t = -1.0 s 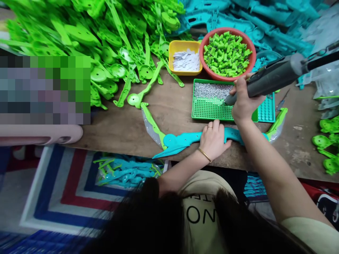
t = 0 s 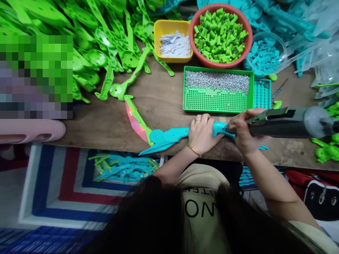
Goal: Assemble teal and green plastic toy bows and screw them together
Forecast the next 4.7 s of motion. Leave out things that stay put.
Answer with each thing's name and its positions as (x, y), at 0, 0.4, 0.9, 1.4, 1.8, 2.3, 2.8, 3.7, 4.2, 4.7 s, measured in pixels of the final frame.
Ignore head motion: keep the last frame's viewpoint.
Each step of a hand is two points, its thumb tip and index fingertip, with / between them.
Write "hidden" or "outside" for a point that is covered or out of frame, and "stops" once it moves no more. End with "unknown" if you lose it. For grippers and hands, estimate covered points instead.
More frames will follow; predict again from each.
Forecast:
grey electric screwdriver: (281, 123) (270, 59) (257, 67) (307, 122) (294, 128) (289, 56) (262, 63) (283, 61) (295, 59) (277, 64)
teal and green toy bow: (211, 130) (211, 131) (210, 131) (211, 130) (210, 129) (208, 132) (205, 132) (211, 130) (196, 135) (194, 133)
left hand: (222, 134)/(214, 123) (221, 134)/(215, 123) (222, 134)/(214, 124) (222, 134)/(214, 122) (222, 134)/(214, 121) (219, 135)/(208, 125) (220, 134)/(210, 124) (224, 136)/(218, 122) (231, 155)/(228, 133) (228, 153)/(225, 130)
right hand: (237, 118)/(247, 109) (239, 49)/(243, 54) (225, 67)/(230, 64) (266, 110)/(283, 102) (245, 124)/(260, 114) (251, 56)/(257, 54) (229, 61)/(235, 60) unknown

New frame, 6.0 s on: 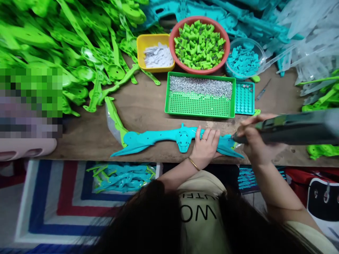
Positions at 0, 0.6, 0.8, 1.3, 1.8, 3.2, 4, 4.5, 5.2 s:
grey electric screwdriver: hidden (264, 68) (263, 69) (312, 73) (326, 90) (303, 163) (268, 56) (247, 59) (305, 144)
teal and green toy bow: (184, 138) (185, 134) (184, 134) (183, 131) (183, 131) (185, 131) (184, 133) stops
left hand: (225, 149)/(219, 130) (222, 148)/(220, 128) (227, 151)/(219, 128) (220, 117)/(216, 112) (219, 110)/(218, 107) (231, 151)/(231, 132) (226, 146)/(224, 153) (226, 147)/(224, 154) (247, 152)/(245, 163)

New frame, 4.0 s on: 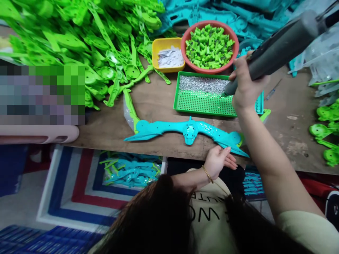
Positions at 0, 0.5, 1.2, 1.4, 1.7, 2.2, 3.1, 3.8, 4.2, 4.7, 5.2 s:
grey electric screwdriver: (275, 54) (254, 57) (314, 138) (319, 142) (314, 144) (311, 147) (324, 90) (249, 63) (309, 109) (317, 125) (295, 61)
teal and green toy bow: (190, 131) (189, 132) (188, 130) (188, 131) (187, 131) (188, 131) (188, 131) (190, 134) (185, 134) stops
left hand: (231, 146)/(230, 152) (232, 146)/(229, 154) (254, 152)/(252, 164) (253, 153)/(252, 162) (251, 153)/(252, 163) (251, 155)/(251, 165) (238, 138)/(237, 142) (238, 159)/(238, 137) (235, 159)/(238, 140) (235, 153)/(240, 140) (239, 155)/(240, 140)
right hand: (236, 56)/(237, 50) (225, 62)/(229, 65) (278, 134)/(292, 124) (284, 140)/(301, 128) (266, 144)/(282, 131) (266, 145)/(276, 133) (292, 90)/(303, 75) (219, 66)/(225, 64) (285, 102)/(305, 87) (270, 121)/(285, 115) (258, 64)/(269, 57)

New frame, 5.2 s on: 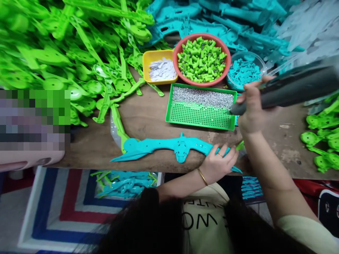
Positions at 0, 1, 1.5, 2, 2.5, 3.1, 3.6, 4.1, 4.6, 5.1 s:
grey electric screwdriver: (289, 90) (289, 100) (285, 108) (293, 113) (326, 123) (337, 110) outside outside stops
teal and green toy bow: (182, 148) (181, 146) (181, 146) (181, 146) (181, 146) (179, 146) (179, 148) (177, 157) (184, 150) (187, 143)
left hand: (237, 168)/(237, 152) (220, 126)/(217, 122) (213, 120)/(212, 122) (217, 122)/(215, 122) (228, 130)/(227, 123) (233, 173)/(234, 155) (225, 173)/(235, 161) (239, 195)/(245, 169) (264, 190)/(265, 166) (202, 193)/(188, 176)
right hand: (252, 89)/(263, 82) (256, 99)/(262, 81) (247, 104)/(253, 95) (249, 110)/(254, 101) (281, 117)/(291, 104) (301, 104)/(307, 101) (311, 106)/(305, 107) (298, 218)/(290, 171) (265, 174)/(257, 158) (264, 159)/(264, 147)

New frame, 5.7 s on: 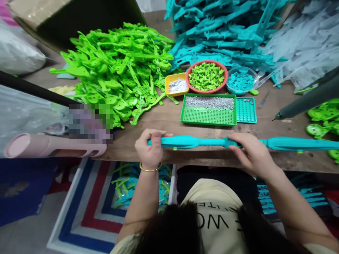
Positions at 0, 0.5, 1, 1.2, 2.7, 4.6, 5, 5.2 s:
teal and green toy bow: (229, 143) (262, 143) (262, 144) (250, 138) (222, 137) hidden (132, 171) (130, 173)
left hand: (158, 130)/(163, 134) (191, 160)/(186, 137) (189, 160)/(178, 155) (184, 152)/(180, 148) (198, 148)/(199, 136) (84, 169)/(22, 177) (127, 174)/(99, 174) (120, 177)/(99, 177)
right hand: (234, 152)/(232, 137) (199, 158)/(195, 140) (198, 159)/(195, 142) (202, 154)/(202, 131) (259, 141)/(260, 128) unknown

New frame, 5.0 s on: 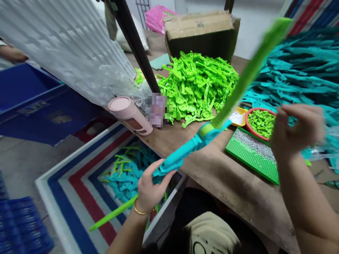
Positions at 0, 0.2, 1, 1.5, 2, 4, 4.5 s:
teal and green toy bow: (167, 166) (159, 165) (183, 157) (193, 161) (188, 173) hidden hidden
left hand: (173, 171)/(164, 160) (163, 168)/(152, 159) (187, 160)/(180, 149) (198, 165)/(189, 153) (195, 177)/(187, 163) unknown
right hand: (255, 121)/(248, 114) (230, 114)/(232, 114) (206, 138)/(207, 137) (209, 146)/(208, 146) (202, 156)/(202, 157) outside unknown

